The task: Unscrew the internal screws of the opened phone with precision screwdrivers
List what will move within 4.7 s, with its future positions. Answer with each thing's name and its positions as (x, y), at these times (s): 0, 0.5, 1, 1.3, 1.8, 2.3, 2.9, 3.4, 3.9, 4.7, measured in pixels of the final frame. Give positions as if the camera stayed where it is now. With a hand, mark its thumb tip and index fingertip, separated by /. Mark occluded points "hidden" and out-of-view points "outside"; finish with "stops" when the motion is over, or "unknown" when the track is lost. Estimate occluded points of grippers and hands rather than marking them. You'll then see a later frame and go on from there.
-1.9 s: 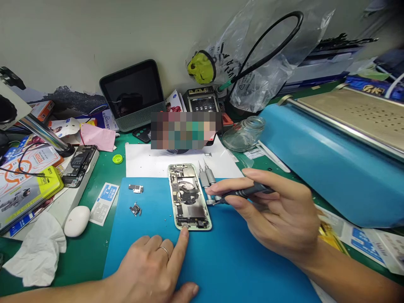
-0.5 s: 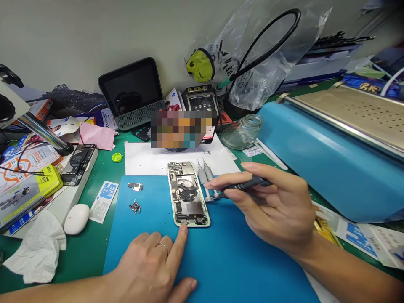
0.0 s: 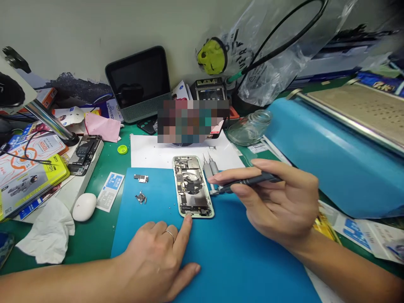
dark gray precision screwdriver: (247, 182) (208, 199) (208, 200) (197, 198) (195, 196) (193, 196) stops
left hand: (197, 268)/(193, 219) (199, 263)/(190, 222) (203, 268)/(191, 223) (203, 268)/(192, 223) (201, 268)/(192, 223) (196, 267)/(190, 225) (200, 263)/(189, 225) stops
right hand: (235, 187)/(255, 162) (192, 207)/(196, 187) (192, 206)/(194, 198) (182, 202)/(177, 194) (181, 200)/(172, 192) (181, 202)/(173, 191) (181, 203)/(176, 190) (182, 203)/(175, 190) (182, 203)/(176, 190) (182, 202)/(172, 192)

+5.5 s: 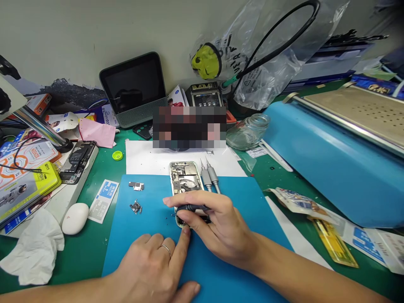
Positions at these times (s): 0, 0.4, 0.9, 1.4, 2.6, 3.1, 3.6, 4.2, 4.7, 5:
dark gray precision screwdriver: (189, 208) (200, 210) (232, 199) (235, 223) (225, 226) (221, 226) (216, 220) (213, 213) stops
left hand: (200, 280)/(188, 236) (201, 281)/(190, 233) (199, 277)/(194, 255) (189, 253)/(190, 248) (182, 246)/(184, 262) (182, 246)/(192, 257) (181, 245)/(189, 259) (180, 244)/(188, 258) (180, 242)/(190, 253) (180, 240)/(191, 250)
right hand: (180, 211)/(167, 202) (190, 214)/(188, 201) (225, 205)/(264, 176) (236, 235)/(264, 193) (215, 233)/(242, 202) (214, 232)/(235, 201) (211, 229)/(227, 192) (204, 221)/(221, 185) (211, 218)/(220, 182) (212, 217)/(222, 182)

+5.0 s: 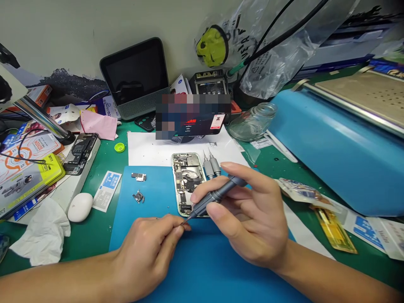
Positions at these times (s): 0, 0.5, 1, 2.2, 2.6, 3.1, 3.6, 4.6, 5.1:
dark gray precision screwdriver: (215, 197) (215, 197) (239, 183) (211, 187) (218, 196) (220, 191) (216, 192) (210, 194) (209, 194)
left hand: (181, 227)/(192, 235) (183, 228)/(193, 230) (192, 248)/(196, 231) (205, 274)/(193, 217) (202, 266)/(195, 214) stops
right hand: (213, 203)/(225, 166) (214, 204)/(226, 167) (229, 192)/(266, 149) (201, 194)/(202, 170) (212, 202)/(237, 183) (213, 196)/(221, 171) (208, 199)/(216, 174) (204, 201)/(206, 175) (210, 205)/(206, 177)

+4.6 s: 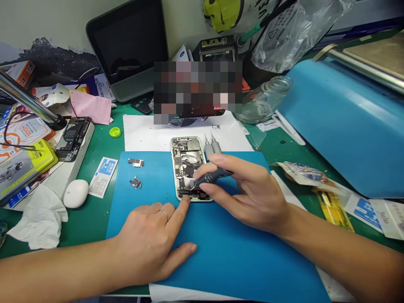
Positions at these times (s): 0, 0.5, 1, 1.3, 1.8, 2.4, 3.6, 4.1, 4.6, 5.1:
dark gray precision screwdriver: (210, 178) (209, 178) (207, 182) (207, 186) (205, 184) (202, 187) (198, 188) (203, 187) (229, 197) (265, 210)
right hand: (202, 185)/(207, 157) (209, 189)/(206, 159) (211, 187)/(200, 169) (209, 193)/(197, 177) (214, 188)/(197, 176) (207, 192)/(196, 178) (204, 192)/(193, 185) (205, 191)/(198, 177) unknown

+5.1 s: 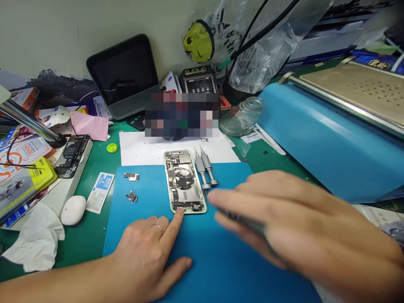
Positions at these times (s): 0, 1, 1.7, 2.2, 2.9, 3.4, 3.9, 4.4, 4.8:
dark gray precision screwdriver: (243, 221) (241, 150) (241, 178) (240, 178) stops
right hand: (222, 210)/(206, 211) (231, 149)/(241, 119) (228, 171)/(217, 152) (229, 172)/(213, 160) (230, 171)/(217, 156) stops

